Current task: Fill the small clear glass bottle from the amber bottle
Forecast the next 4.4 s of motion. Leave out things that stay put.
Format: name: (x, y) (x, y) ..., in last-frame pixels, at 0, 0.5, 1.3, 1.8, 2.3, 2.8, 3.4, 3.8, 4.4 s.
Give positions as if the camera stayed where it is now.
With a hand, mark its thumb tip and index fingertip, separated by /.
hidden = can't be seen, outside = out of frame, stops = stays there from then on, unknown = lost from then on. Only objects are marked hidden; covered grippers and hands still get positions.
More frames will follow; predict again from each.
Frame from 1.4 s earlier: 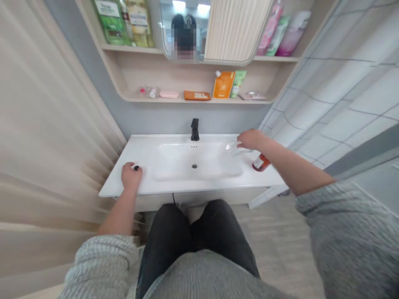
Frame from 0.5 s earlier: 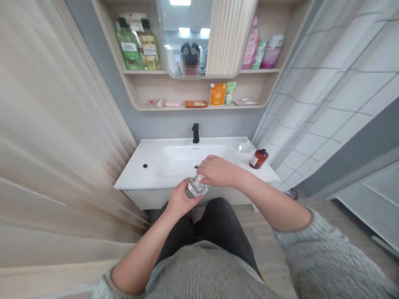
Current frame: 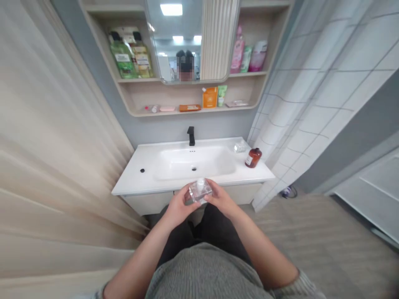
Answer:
small clear glass bottle: (200, 192) (200, 203) (194, 202) (193, 202) (194, 201) stops
white pump cap with tube: (201, 183) (197, 195) (189, 196) (189, 197) (192, 193) (192, 194) (185, 185) (182, 184) (150, 186)
left hand: (202, 202)/(198, 185) (201, 199)/(205, 185) (198, 200)/(192, 181) (198, 203)/(194, 181) (196, 199)/(194, 178) (198, 200)/(194, 182) (190, 187)/(190, 178) (187, 185)/(187, 178) (149, 180)/(150, 182)
right hand: (203, 198)/(201, 181) (201, 214)/(199, 191) (194, 215)/(194, 193) (192, 215)/(193, 192) (194, 212)/(196, 191) (195, 214)/(196, 192) (194, 212)/(197, 192) stops

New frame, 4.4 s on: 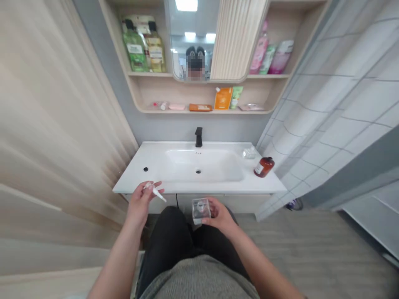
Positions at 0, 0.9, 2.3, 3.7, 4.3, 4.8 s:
small clear glass bottle: (201, 210) (211, 194) (177, 176) (173, 169) (182, 168) (183, 172)
amber bottle: (264, 167) (264, 167) (264, 167) (207, 163) (198, 171) (197, 173)
white pump cap with tube: (153, 189) hidden (132, 173) stops
left hand: (153, 184)/(153, 184) (139, 170)/(132, 171) (182, 182)/(174, 173) (178, 173)/(171, 166) (185, 174)/(180, 165) (185, 178)/(180, 167)
right hand: (202, 222)/(203, 201) (210, 202)/(213, 188) (244, 177)/(245, 180) (202, 170)/(208, 160) (199, 180)/(198, 168) (200, 181)/(197, 169)

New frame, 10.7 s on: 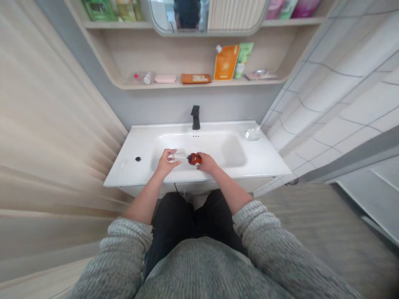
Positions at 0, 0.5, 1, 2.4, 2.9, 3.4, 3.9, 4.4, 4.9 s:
small clear glass bottle: (178, 155) (178, 155) (180, 153) (186, 143) (189, 141) (192, 139) (197, 138) (200, 137) (189, 141)
amber bottle: (195, 159) (195, 159) (196, 157) (198, 153) (198, 152) stops
left hand: (181, 161)/(172, 155) (181, 162)/(172, 154) (182, 160)/(173, 152) (187, 149)/(181, 137) (189, 147)/(184, 135) (191, 146)/(188, 133) (194, 145)/(195, 132) (195, 146)/(198, 132) (193, 148)/(187, 132)
right hand: (199, 167)/(196, 155) (199, 167)/(196, 155) (198, 167)/(196, 153) (196, 162)/(199, 149) stops

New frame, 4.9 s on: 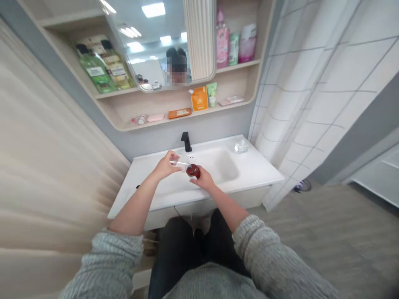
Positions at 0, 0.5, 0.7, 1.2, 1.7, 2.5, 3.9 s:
small clear glass bottle: (180, 164) (168, 176) (168, 176) (169, 179) (169, 178) (178, 182) (191, 179)
amber bottle: (194, 172) (195, 171) (197, 170) (240, 160) (256, 160) stops
left hand: (183, 170)/(177, 156) (170, 180)/(164, 176) (172, 181)/(165, 177) (173, 183)/(166, 179) (174, 184)/(167, 179) (181, 188)/(177, 177) (130, 192)/(128, 190)
right hand: (191, 181)/(194, 168) (192, 180)/(195, 168) (192, 178)/(197, 167) (232, 164)/(241, 157) (247, 162)/(258, 157) (176, 187)/(177, 173) (188, 186)/(191, 176)

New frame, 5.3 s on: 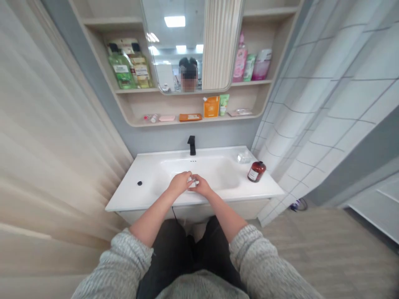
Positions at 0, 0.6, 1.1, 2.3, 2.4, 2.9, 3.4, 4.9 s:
small clear glass bottle: (193, 184) (193, 184) (193, 183) (193, 184) (193, 184) (192, 186) (186, 185) (130, 176)
white pump cap with tube: (190, 179) (191, 179) (191, 179) (191, 180) (191, 180) (190, 181) (187, 181) (129, 171)
left hand: (192, 181)/(192, 178) (189, 182)/(193, 179) (190, 186)/(193, 178) (191, 181)/(191, 179) (189, 182)/(192, 180) (191, 184)/(192, 183) (187, 191)/(186, 179) (137, 180)/(124, 172)
right hand: (188, 190)/(190, 179) (187, 190)/(190, 180) (188, 190)/(190, 179) (188, 190)/(190, 179) (188, 190)/(190, 179) (187, 192)/(189, 181) (188, 189)/(190, 179) (191, 182)/(191, 181)

